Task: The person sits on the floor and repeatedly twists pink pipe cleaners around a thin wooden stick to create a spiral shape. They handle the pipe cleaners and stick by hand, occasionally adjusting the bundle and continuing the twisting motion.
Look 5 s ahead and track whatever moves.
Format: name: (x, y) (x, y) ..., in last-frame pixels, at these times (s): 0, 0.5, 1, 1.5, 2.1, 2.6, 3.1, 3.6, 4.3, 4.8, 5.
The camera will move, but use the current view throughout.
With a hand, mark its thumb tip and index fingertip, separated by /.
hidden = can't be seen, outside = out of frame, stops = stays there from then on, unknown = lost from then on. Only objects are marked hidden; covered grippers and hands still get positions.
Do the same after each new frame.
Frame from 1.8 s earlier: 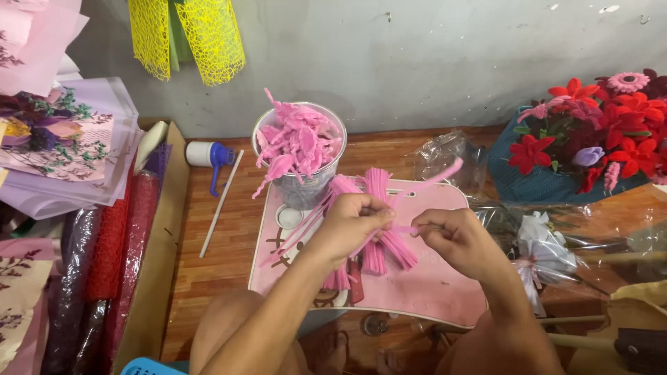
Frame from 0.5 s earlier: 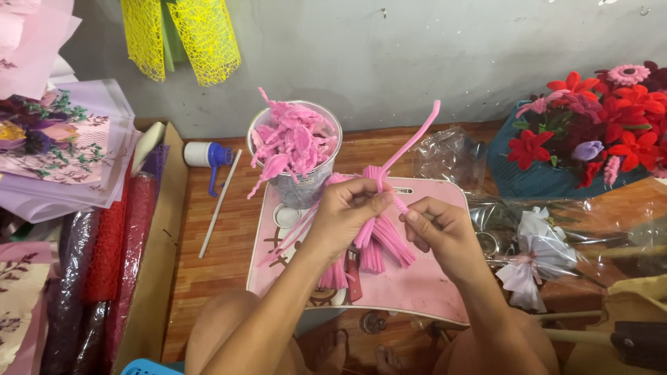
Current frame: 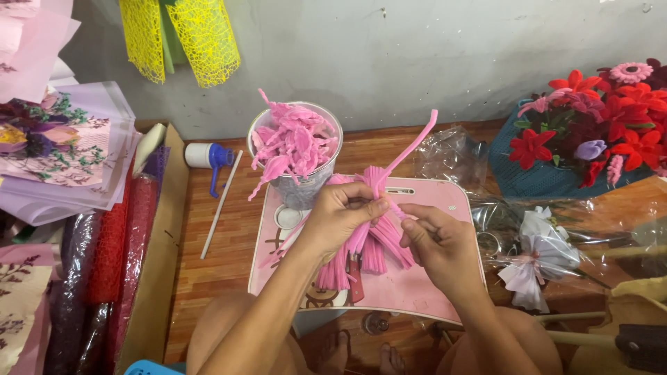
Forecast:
pink pipe cleaner bunch with twisted stem: (377, 196) (382, 203) (376, 196) (372, 197) (365, 190) (365, 193) (376, 198) (379, 194) (380, 249) (384, 194) (378, 191)
thin wooden stick: (394, 206) (391, 216) (389, 211) (386, 207) (393, 197) (400, 206) (387, 195) (393, 194) (382, 183) (375, 176) (374, 183)
left hand: (389, 201)/(386, 197) (397, 203)/(393, 198) (388, 201)/(384, 200) (386, 206)/(381, 205) (378, 189)/(374, 192) (376, 192)/(373, 195) (392, 199)/(387, 200) (384, 195)/(386, 193) (372, 250)/(379, 249) (376, 183)/(366, 171) (372, 181)/(373, 180)
right hand: (406, 222)/(400, 213) (396, 229)/(390, 210) (401, 224)/(408, 223) (396, 230)/(398, 239) (409, 214)/(409, 219) (419, 213)/(414, 216) (397, 215)/(392, 216) (413, 210)/(403, 216) (405, 253)/(403, 257) (392, 203)/(387, 210) (399, 199)/(396, 204)

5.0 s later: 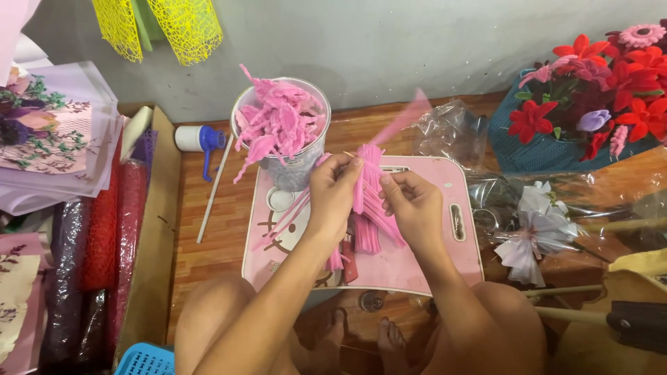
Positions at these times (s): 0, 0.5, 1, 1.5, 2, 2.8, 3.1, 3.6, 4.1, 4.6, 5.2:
pink pipe cleaner bunch with twisted stem: (364, 170) (371, 187) (367, 171) (369, 176) (322, 163) (363, 180) (348, 179) (356, 168) (351, 169) (373, 186) (366, 183)
thin wooden stick: (360, 161) (369, 173) (362, 160) (358, 172) (389, 161) (441, 142) (428, 143) (451, 133) (440, 138) (454, 128) (411, 148)
left hand: (357, 160)/(359, 159) (373, 176)/(375, 174) (367, 165)/(370, 168) (388, 177)/(388, 175) (335, 161)/(338, 158) (371, 179)/(375, 181) (356, 160)/(357, 163) (372, 174)/(373, 166) (360, 179)/(361, 169) (385, 197)/(389, 189) (377, 197)/(380, 191)
right hand: (385, 178)/(382, 183) (389, 196)/(383, 213) (386, 187)/(378, 193) (387, 183)/(387, 184) (406, 199)/(396, 184) (448, 161)/(450, 157) (438, 158)/(442, 165) (464, 153)/(456, 154) (454, 158)/(449, 149) (457, 155)/(455, 138) (426, 164)/(427, 162)

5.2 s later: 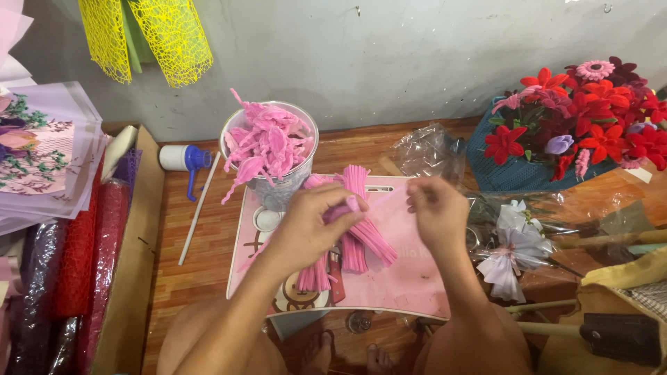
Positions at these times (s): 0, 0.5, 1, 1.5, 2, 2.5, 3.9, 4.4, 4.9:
pink pipe cleaner bunch with twisted stem: (353, 204) (340, 202) (335, 211) (334, 211) (346, 218) (338, 208) (351, 231) (347, 190) (342, 195)
thin wooden stick: (395, 170) (435, 167) (432, 169) (404, 174) hidden hidden hidden (332, 180) (348, 193)
left hand: (365, 218)/(368, 212) (350, 208)/(350, 212) (345, 214)/(346, 213) (347, 220)/(351, 212) (357, 224)/(365, 220) (352, 215)/(357, 211) (352, 228)/(335, 243) (353, 193)/(354, 185) (350, 194)/(347, 193)
right hand: (410, 185)/(410, 183) (452, 189)/(447, 205) (437, 193)/(443, 217) (423, 198)/(420, 199) (388, 260)/(386, 262) (415, 250)/(406, 247) (391, 248)/(389, 262) (381, 213)/(374, 216) (370, 216)/(376, 219)

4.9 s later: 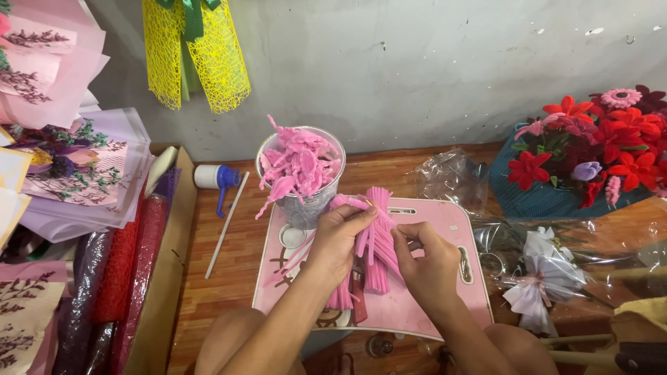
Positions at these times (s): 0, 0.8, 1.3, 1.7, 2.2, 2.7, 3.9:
pink pipe cleaner bunch with twisted stem: (369, 211) (379, 211) (385, 219) (385, 218) (394, 222) (391, 221) (340, 194)
thin wooden stick: (375, 209) (377, 206) (380, 209) (383, 211) (392, 215) (397, 205) hidden
left hand: (376, 211)/(373, 210) (386, 206)/(385, 198) (392, 220)/(393, 212) (391, 212)/(391, 204) (402, 224)/(401, 214) (404, 215)/(406, 220) (353, 186)/(346, 174)
right hand: (395, 232)/(401, 235) (406, 228)/(404, 227) (417, 226)/(414, 226) (407, 231)/(403, 229) (429, 219)/(419, 218) (402, 233)/(396, 239) (406, 236)/(399, 213)

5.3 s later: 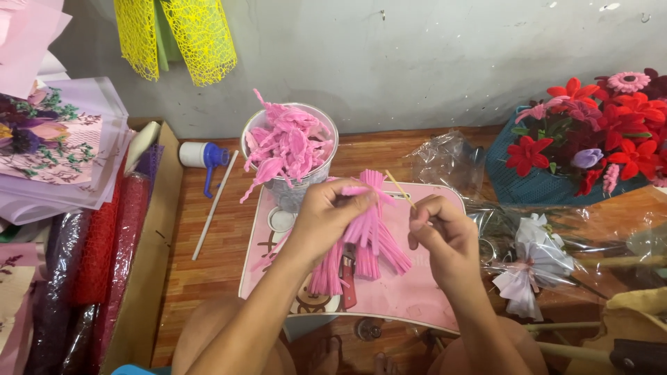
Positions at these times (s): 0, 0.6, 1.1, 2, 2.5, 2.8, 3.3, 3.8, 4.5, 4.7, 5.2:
pink pipe cleaner bunch with twisted stem: (368, 203) (375, 206) (345, 186) (329, 182) (359, 200) (364, 192) (346, 171) (369, 187) (354, 186) (382, 200) (389, 220)
thin wooden stick: (399, 189) (396, 185) hidden hidden (476, 163) (426, 180) (392, 194) (408, 191) (466, 160) (481, 150) (445, 172)
left hand: (375, 194)/(376, 189) (387, 201)/(386, 194) (347, 170)/(348, 168) (345, 174)/(336, 153) (365, 210)/(366, 199) (379, 193)/(358, 192) (350, 171)/(352, 175) (375, 188)/(369, 182) (359, 184)/(354, 178) (386, 203)/(383, 193) (400, 220)/(402, 218)
right hand: (412, 222)/(415, 227) (402, 217)/(398, 215) (397, 225)/(395, 231) (411, 211)/(405, 214) (459, 196)/(453, 185) (399, 215)/(392, 202) (389, 227)/(390, 239) (396, 216)/(387, 217) (464, 196)/(453, 205) (469, 181)/(466, 188) (441, 211)/(441, 218)

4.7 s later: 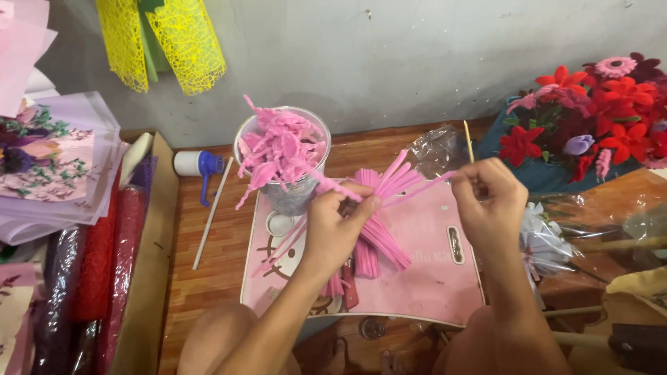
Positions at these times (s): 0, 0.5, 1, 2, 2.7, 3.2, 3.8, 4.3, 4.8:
pink pipe cleaner bunch with twisted stem: (374, 198) (382, 217) (390, 227) (356, 191) (356, 190) (344, 180) (355, 188) (355, 187) (335, 174)
thin wooden stick: (469, 143) (435, 167) (430, 189) (404, 178) (404, 180) (398, 180) (434, 168) (416, 170) (421, 167)
left hand: (378, 201)/(374, 192) (393, 218)/(395, 215) (395, 233)/(384, 236) (366, 191)/(350, 207) (360, 186)/(348, 198) (343, 173)/(343, 190) (353, 184)/(353, 199) (352, 184)/(352, 200) (340, 166)/(332, 190)
right hand: (459, 174)/(457, 181) (433, 206)/(433, 212) (440, 204)/(440, 221) (405, 205)/(396, 211) (399, 208)/(400, 215) (385, 211)/(386, 220) (400, 200)/(404, 192) (400, 201)/(401, 207) (375, 216)/(376, 217)

